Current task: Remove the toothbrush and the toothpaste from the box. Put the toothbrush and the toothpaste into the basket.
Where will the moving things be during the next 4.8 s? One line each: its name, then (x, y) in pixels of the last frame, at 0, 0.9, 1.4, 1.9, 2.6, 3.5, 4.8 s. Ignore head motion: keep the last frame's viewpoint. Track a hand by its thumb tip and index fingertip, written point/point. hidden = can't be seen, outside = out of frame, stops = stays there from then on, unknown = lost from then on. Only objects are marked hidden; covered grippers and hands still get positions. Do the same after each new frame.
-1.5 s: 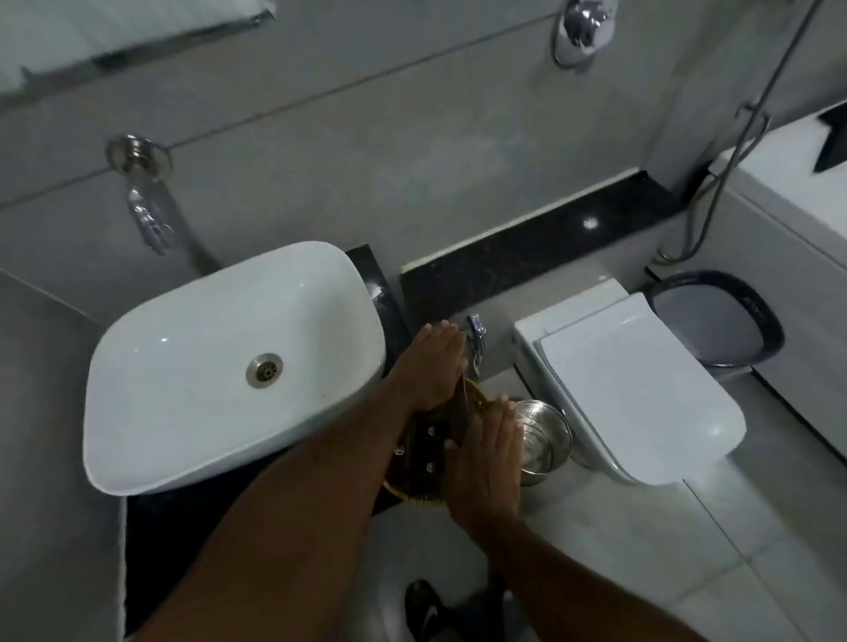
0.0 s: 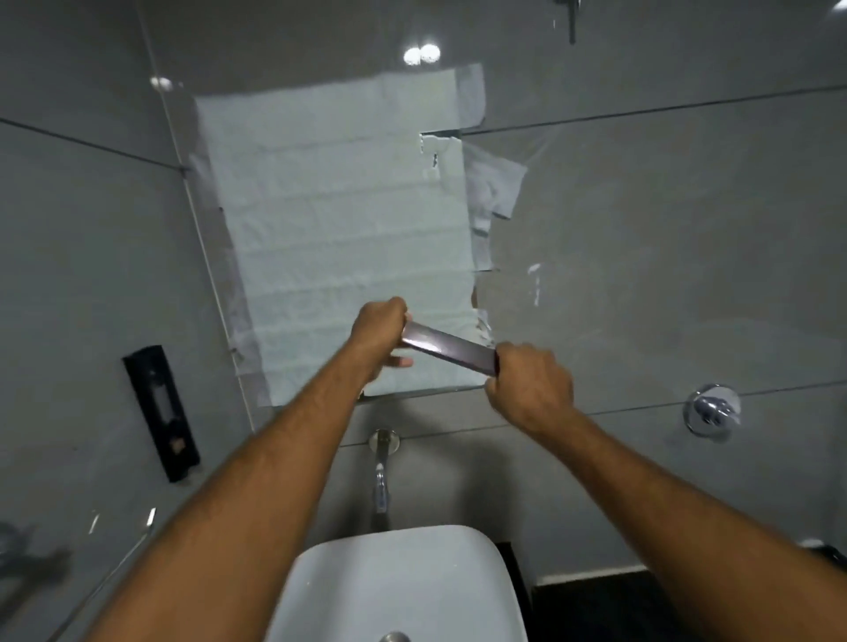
long dark brown cardboard box: (450, 348) (464, 369) (608, 518) outside outside outside hidden
white toothbrush: hidden (400, 463) (537, 554) outside outside outside outside
small toothpaste tube: hidden (392, 501) (550, 589) outside outside outside outside
left hand: (404, 318)/(414, 321) (392, 474)/(416, 475) (548, 590)/(561, 597) outside outside outside outside
right hand: (498, 373)/(502, 361) (510, 352)/(493, 345) (627, 606)/(623, 564) outside outside outside outside

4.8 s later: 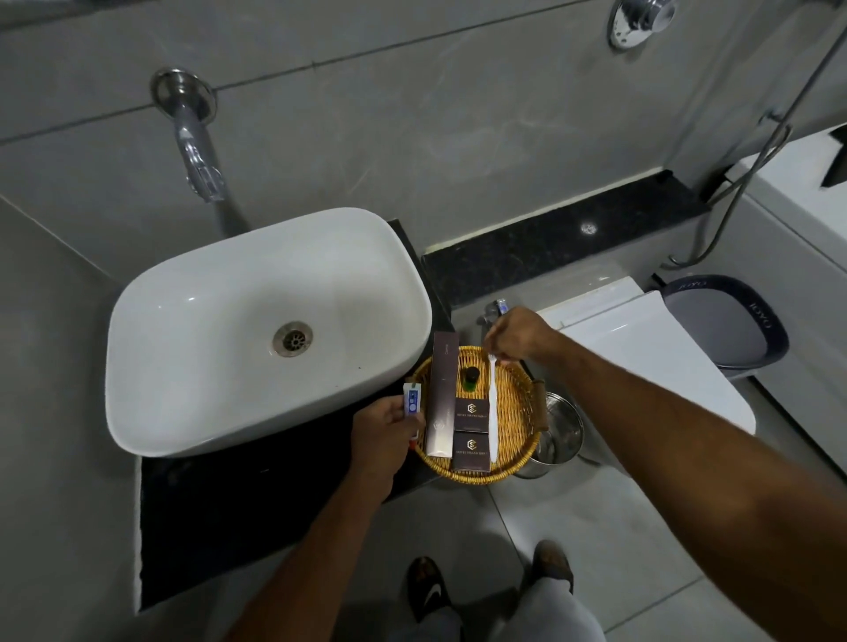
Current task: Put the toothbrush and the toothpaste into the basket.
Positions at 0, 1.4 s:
small toothpaste tube: (413, 409) (515, 407)
left hand: (419, 417)/(416, 401) (448, 417)/(438, 381)
right hand: (487, 344)/(491, 346) (511, 384)/(509, 382)

